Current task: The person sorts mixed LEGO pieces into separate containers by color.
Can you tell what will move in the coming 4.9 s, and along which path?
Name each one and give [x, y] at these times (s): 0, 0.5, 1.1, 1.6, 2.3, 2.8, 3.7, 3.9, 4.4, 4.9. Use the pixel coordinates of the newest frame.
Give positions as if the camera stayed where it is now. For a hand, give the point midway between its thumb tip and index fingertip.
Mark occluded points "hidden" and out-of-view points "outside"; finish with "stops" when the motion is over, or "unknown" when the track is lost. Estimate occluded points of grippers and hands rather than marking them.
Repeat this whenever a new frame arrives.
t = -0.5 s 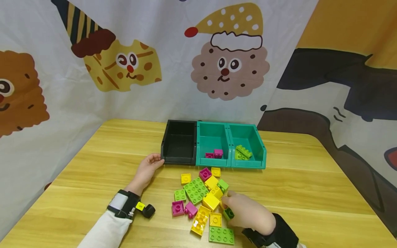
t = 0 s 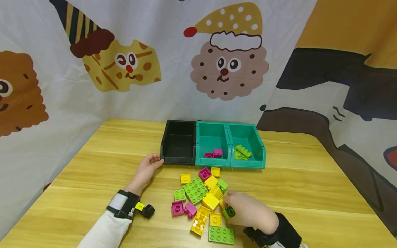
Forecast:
green square LEGO brick: [229, 213] [230, 201] [237, 167] [250, 139] [246, 150] [244, 151] stops
right hand: [228, 220] [228, 206] [238, 169] [251, 140] [246, 150] [242, 153] [244, 156] [243, 163] [239, 172] [229, 182]

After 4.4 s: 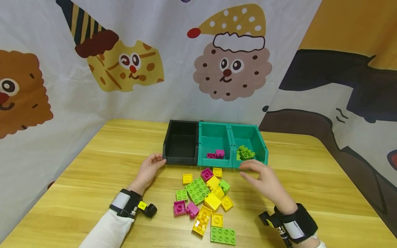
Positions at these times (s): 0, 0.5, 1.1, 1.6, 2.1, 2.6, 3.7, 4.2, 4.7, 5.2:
yellow square LEGO plate: [226, 203] [226, 203] [226, 203] [226, 201] [226, 202] [226, 202] [227, 196] [232, 184] [218, 158] [187, 150]
right hand: [242, 173] [232, 183] [225, 197] [223, 196] [221, 208] [221, 208] [225, 200] [230, 186] [216, 160] [186, 153]

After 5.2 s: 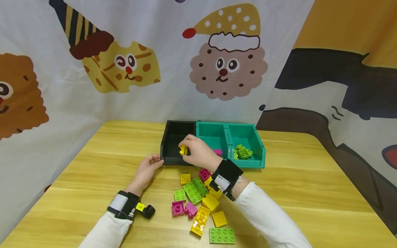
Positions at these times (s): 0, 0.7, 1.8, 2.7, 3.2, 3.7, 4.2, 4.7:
green square LEGO brick: [221, 185] [221, 185] [221, 185] [221, 185] [221, 185] [221, 186] [223, 185] [228, 177]
right hand: [183, 153] [181, 155] [181, 156] [222, 175] [234, 181] [222, 189] [224, 186] [229, 178]

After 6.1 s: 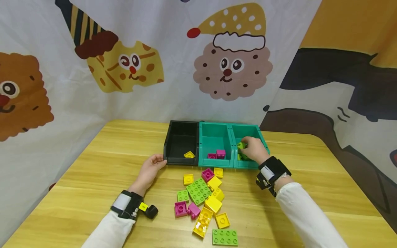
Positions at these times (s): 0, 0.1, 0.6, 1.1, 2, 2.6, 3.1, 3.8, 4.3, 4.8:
green rectangular LEGO plate: [225, 237] [225, 237] [225, 237] [225, 237] [225, 237] [225, 237] [224, 237] [223, 236] [228, 232] [237, 208]
right hand: [244, 145] [243, 145] [241, 147] [243, 147] [236, 187] [222, 227] [223, 235] [223, 236] [231, 234] [242, 209]

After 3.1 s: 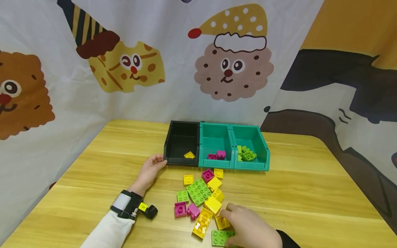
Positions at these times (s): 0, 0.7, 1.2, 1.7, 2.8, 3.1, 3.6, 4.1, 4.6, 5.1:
green rectangular LEGO plate: [224, 238] [223, 237] [228, 234] [237, 208] [249, 142] [247, 144] [247, 147] [243, 146] stops
right hand: [223, 236] [223, 237] [231, 236] [242, 210] [256, 146] [254, 148] [252, 148] [246, 149] [248, 147] [250, 148]

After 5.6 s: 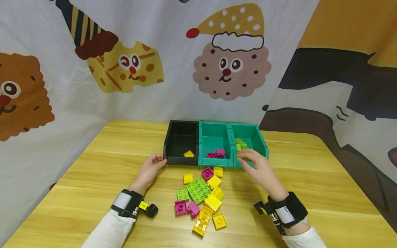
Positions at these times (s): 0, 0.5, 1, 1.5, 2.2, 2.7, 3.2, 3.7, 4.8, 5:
yellow square LEGO brick: [213, 203] [213, 203] [213, 203] [212, 203] [212, 202] [212, 200] [214, 184] [204, 152] [180, 147] [179, 149]
right hand: [240, 159] [219, 182] [208, 205] [209, 209] [209, 209] [208, 205] [211, 185] [202, 153] [177, 149] [177, 150]

